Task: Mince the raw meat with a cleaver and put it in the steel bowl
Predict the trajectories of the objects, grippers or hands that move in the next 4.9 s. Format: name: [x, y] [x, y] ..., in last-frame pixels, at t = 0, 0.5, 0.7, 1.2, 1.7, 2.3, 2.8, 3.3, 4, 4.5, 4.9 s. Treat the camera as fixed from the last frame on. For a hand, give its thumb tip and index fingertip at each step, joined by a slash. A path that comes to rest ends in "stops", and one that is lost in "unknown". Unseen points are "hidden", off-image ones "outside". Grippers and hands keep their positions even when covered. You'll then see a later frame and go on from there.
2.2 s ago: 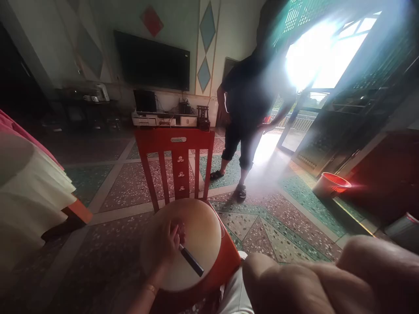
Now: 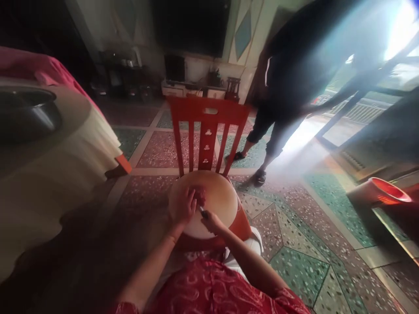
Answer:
steel cleaver: [202, 210] [195, 173] [192, 198] [191, 184] [194, 201] [201, 206] hidden hidden [209, 188] [203, 192] [204, 195]
left hand: [193, 201]/[193, 192] [186, 227]/[188, 216] stops
right hand: [204, 221]/[202, 219] [206, 207]/[207, 192] [206, 214]/[204, 203] [207, 213]/[204, 201] [210, 219]/[207, 207] [215, 229]/[216, 218] unknown

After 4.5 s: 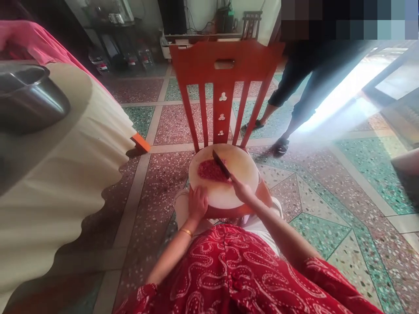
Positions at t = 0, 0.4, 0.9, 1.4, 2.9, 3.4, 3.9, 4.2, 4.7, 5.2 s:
steel cleaver: [222, 166] [223, 169] [222, 150] [221, 168] [215, 166] [205, 161] [212, 178] [209, 180] [208, 164] [211, 174]
right hand: [239, 181]/[237, 170] [236, 183]/[232, 173] [237, 181]/[235, 169] [235, 185]/[232, 175] [231, 187]/[226, 176] [227, 188]/[223, 177] [229, 194]/[223, 183] [227, 194]/[222, 183] [229, 191]/[223, 179] [229, 190]/[224, 180]

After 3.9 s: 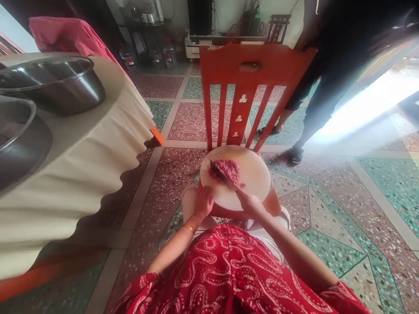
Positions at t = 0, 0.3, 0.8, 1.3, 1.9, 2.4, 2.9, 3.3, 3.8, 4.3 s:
steel cleaver: [222, 174] [219, 176] [220, 161] [222, 170] [230, 152] [230, 169] [246, 144] [242, 152] [242, 162] [244, 152]
right hand: [237, 193]/[232, 181] [236, 192]/[231, 181] [238, 189]/[233, 177] [238, 189]/[234, 178] [245, 185]/[242, 173] [244, 184]/[240, 174] [256, 180]/[255, 169] [255, 180]/[254, 169] [254, 181]/[252, 172] [256, 181]/[256, 171]

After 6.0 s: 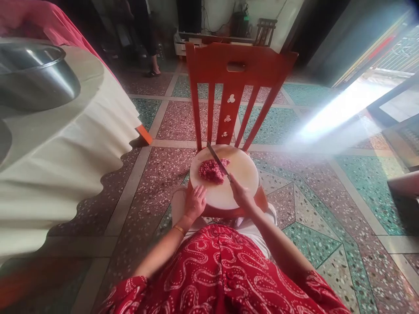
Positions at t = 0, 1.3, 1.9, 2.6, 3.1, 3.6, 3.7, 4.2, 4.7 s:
steel cleaver: [218, 160] [215, 173] [210, 157] [206, 170] [214, 171] [222, 154] [220, 169] [227, 148] [229, 165]
right hand: [232, 184]/[229, 173] [233, 191]/[229, 181] [227, 188]/[225, 176] [225, 194]/[222, 182] [229, 191]/[226, 181] [235, 182]/[233, 172] [235, 183]/[232, 175] [240, 178]/[238, 168] [242, 178]/[239, 171]

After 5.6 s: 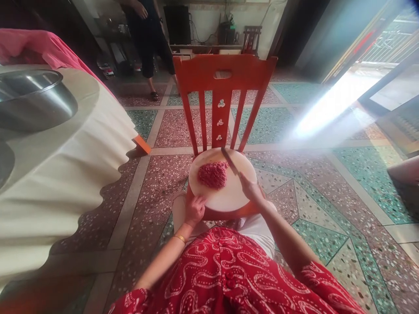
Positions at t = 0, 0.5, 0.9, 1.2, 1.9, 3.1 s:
steel cleaver: [230, 163] [241, 170] [216, 162] [221, 178] [213, 156] [214, 180]
right hand: [243, 180]/[241, 172] [251, 182]/[248, 181] [232, 170]/[229, 167] [242, 192]/[234, 184] [229, 187]/[226, 176] [228, 196]/[224, 187]

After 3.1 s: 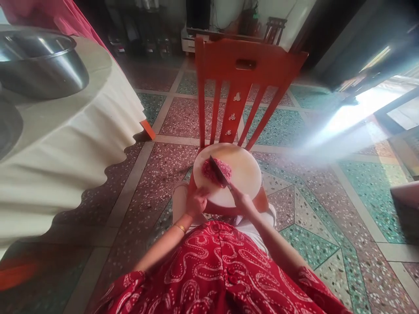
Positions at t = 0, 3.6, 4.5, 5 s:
steel cleaver: [219, 172] [207, 171] [206, 169] [227, 161]
round steel bowl: [41, 65] [41, 65] [40, 61] [53, 66]
left hand: [204, 196]/[210, 192] [79, 88]/[73, 76] [56, 72]/[56, 74] [165, 133]/[166, 127]
right hand: [232, 190]/[229, 180] [220, 187]/[217, 182] [221, 185]/[218, 179] [234, 179]/[232, 175]

